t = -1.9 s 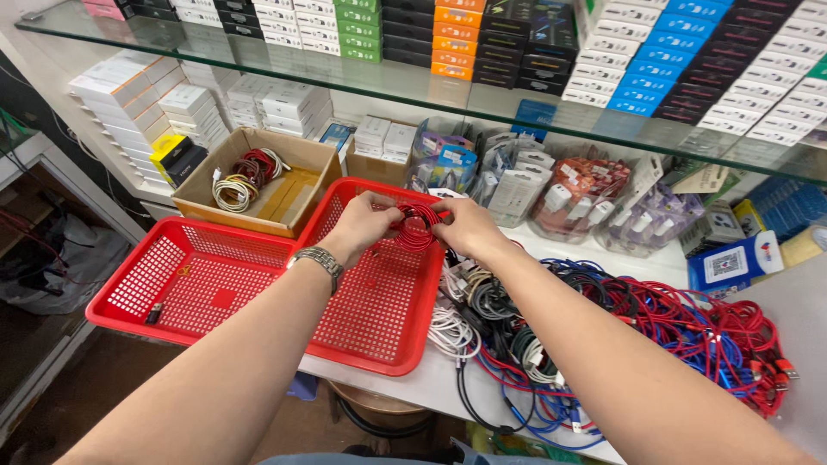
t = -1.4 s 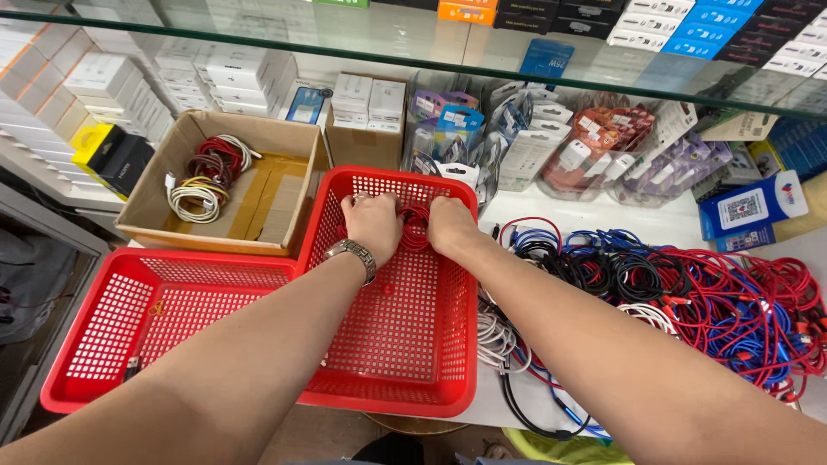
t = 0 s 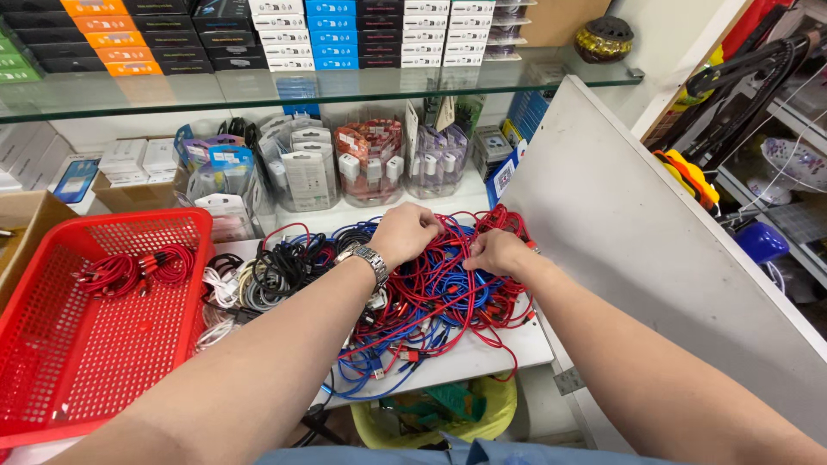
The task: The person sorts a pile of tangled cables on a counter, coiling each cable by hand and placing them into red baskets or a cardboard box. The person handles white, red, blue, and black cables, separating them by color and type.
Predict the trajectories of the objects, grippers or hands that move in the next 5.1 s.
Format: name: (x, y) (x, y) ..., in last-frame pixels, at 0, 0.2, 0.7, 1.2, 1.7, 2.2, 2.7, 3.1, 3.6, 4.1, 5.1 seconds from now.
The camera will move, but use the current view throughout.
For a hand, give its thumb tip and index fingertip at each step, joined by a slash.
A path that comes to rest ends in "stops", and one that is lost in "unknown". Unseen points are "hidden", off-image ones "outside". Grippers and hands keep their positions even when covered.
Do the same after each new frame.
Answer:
loose red cable: (463, 252) (470, 206) (540, 167) (501, 223) (501, 223) (501, 223) (501, 223) hidden hidden hidden hidden
blue cable: hidden hidden hidden hidden (493, 227) (492, 200) (535, 162) (509, 171) (497, 174) (441, 162) (457, 196)
left hand: (437, 227)/(438, 227) (446, 256)/(445, 260) (446, 248)/(441, 247) (445, 281)/(450, 264) (456, 269)/(454, 266) (459, 247)/(453, 256) (494, 241)/(488, 219) (444, 168)/(445, 177) (484, 207)/(494, 204) (421, 147)/(451, 163) (438, 155)/(442, 181)
right hand: (464, 265)/(480, 258) (480, 201)/(482, 204) (520, 161)/(524, 167) (477, 292)/(486, 258) (505, 243)/(506, 225) (508, 188)/(502, 181) (568, 105)/(547, 116) (527, 161)/(526, 167) (507, 154)/(487, 174) (449, 225)/(444, 235) (442, 187)/(446, 209)

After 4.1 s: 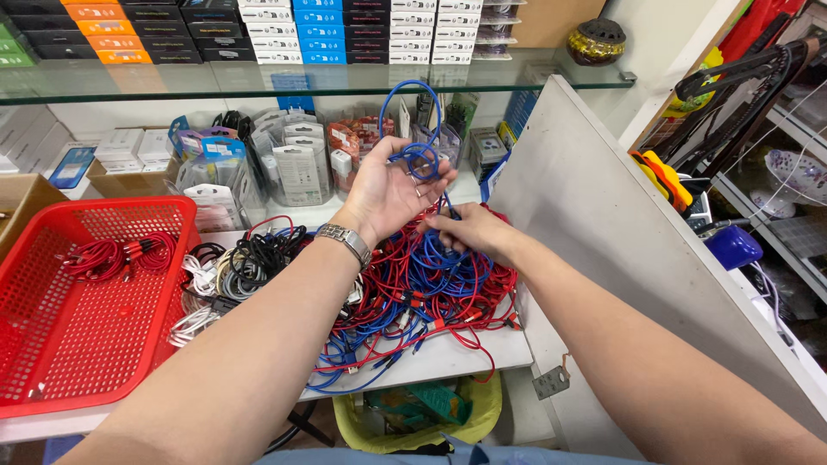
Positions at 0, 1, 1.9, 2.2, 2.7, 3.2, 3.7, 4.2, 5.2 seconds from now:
blue cable: (421, 158) (436, 192) (337, 162) (344, 138) (309, 168) (270, 222) (310, 200) (324, 169) (330, 178)
left hand: (400, 142)/(430, 158) (419, 151)/(423, 177) (312, 178)/(325, 192) (300, 208)/(294, 213) (127, 175)/(126, 193) (257, 171)/(274, 174) (293, 156)/(300, 169) (297, 165)/(309, 164) (317, 159)/(336, 172)
right hand: (429, 221)/(425, 232) (420, 182)/(425, 205) (362, 98)/(360, 100) (376, 76)/(386, 81) (428, 142)/(427, 139) (277, 195)/(279, 214) (321, 187)/(326, 189) (334, 144)/(337, 159) (362, 170)/(351, 182)

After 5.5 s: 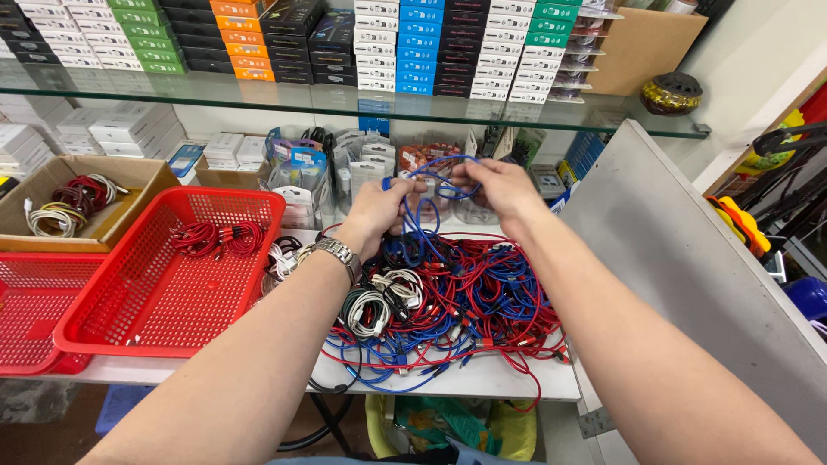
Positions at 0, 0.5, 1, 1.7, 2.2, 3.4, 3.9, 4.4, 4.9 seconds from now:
blue cable: (429, 189) (403, 176) (398, 185) (437, 195) (379, 248) (409, 157) (368, 185) (378, 157) (403, 186)
left hand: (415, 182)/(429, 190) (350, 164)/(358, 165) (293, 152)/(307, 162) (399, 147)/(410, 169) (351, 98)/(374, 140) (364, 160)/(372, 193) (300, 88)/(312, 80) (364, 159)/(358, 156) (404, 198)/(396, 212)
right hand: (468, 163)/(456, 170) (508, 208)/(497, 214) (534, 238)/(540, 246) (476, 189)/(467, 194) (414, 202)/(402, 207) (408, 140)/(408, 148) (380, 195)/(375, 213) (406, 163)/(391, 179) (448, 148)/(449, 149)

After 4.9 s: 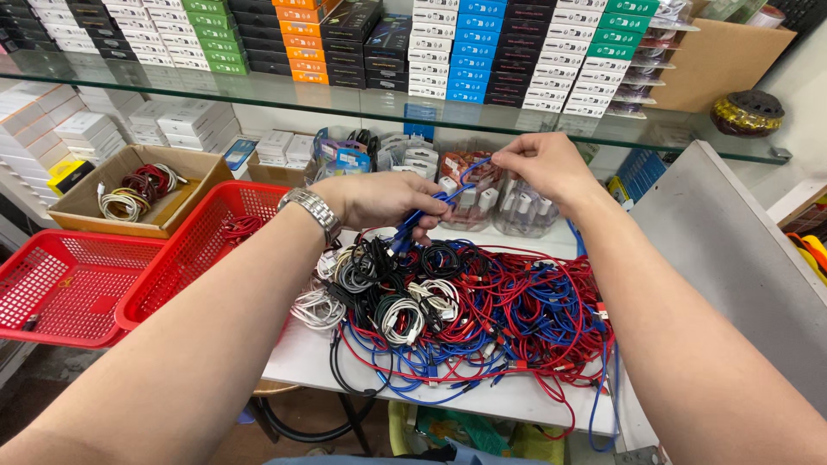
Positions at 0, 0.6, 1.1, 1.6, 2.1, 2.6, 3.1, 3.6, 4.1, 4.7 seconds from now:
blue cable: (446, 196) (417, 136) (418, 157) (431, 145) (415, 232) (390, 134) (426, 226) (432, 200) (436, 215) (451, 203)
left hand: (447, 209)/(437, 222) (380, 99)/(388, 104) (428, 166)/(431, 164) (412, 108)/(433, 110) (444, 210)/(434, 234) (373, 88)/(383, 87) (441, 191)/(433, 214) (446, 179)/(443, 200) (447, 169)/(440, 191) (434, 213)/(426, 207)
right hand: (495, 159)/(496, 161) (507, 164)/(492, 179) (441, 212)/(425, 227) (465, 213)/(454, 224) (485, 198)/(479, 208) (438, 228)/(417, 236) (501, 199)/(496, 208) (452, 211)/(440, 226) (458, 201)/(446, 200) (495, 190)/(486, 190)

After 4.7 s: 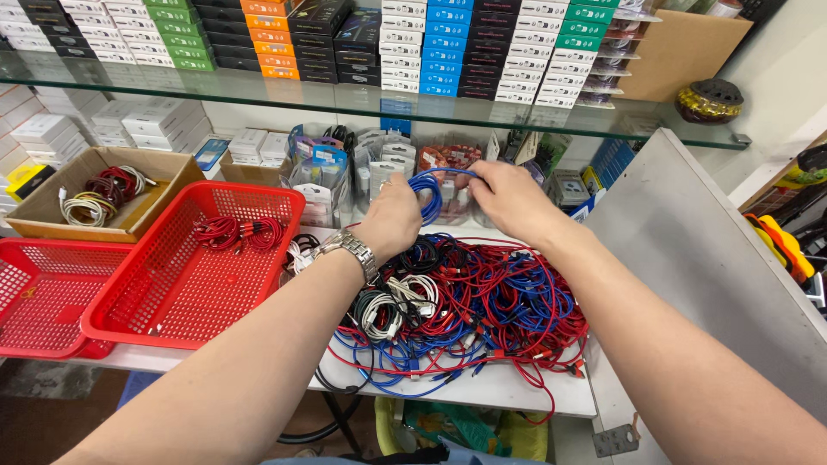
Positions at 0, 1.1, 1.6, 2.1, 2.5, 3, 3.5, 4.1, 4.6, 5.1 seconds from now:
blue cable: (426, 195) (398, 196) (398, 185) (427, 195) (391, 195) (245, 183) (81, 241) (86, 277) (82, 273) (52, 280)
left hand: (411, 205)/(403, 200) (390, 198)/(396, 207) (396, 188)/(398, 198) (413, 198)/(412, 202) (378, 199)/(364, 185) (229, 183)/(234, 179) (53, 245)/(66, 233) (65, 286)/(66, 284) (58, 287)/(63, 280) (147, 192)/(158, 195)
right hand: (467, 179)/(459, 180) (420, 197)/(411, 199) (408, 172)/(400, 173) (426, 221)/(421, 213) (398, 176)/(396, 152) (265, 173)/(257, 163) (113, 234)/(110, 225) (115, 277)/(124, 268) (115, 275)/(134, 267) (160, 191)/(157, 192)

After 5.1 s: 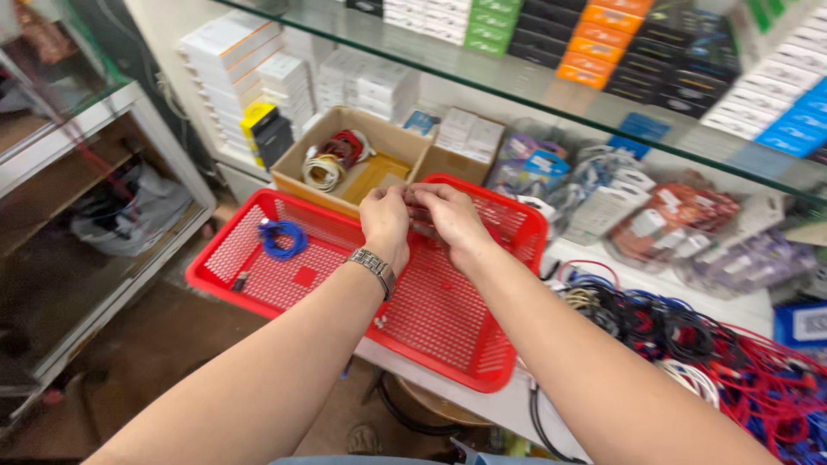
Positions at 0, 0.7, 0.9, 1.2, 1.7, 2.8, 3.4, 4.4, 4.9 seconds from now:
black cable: (685, 333) (685, 333) (694, 341) (691, 323) (775, 284) outside outside outside outside
left hand: (399, 186)/(403, 189) (632, 268)/(632, 268) (638, 291)/(637, 293) (655, 299)/(650, 305) (707, 256)/(709, 265) outside (771, 324)/(775, 338) outside outside
right hand: (420, 193)/(411, 190) (670, 329)/(669, 322) (672, 364)/(685, 352) (708, 326)/(711, 320) outside outside outside outside outside

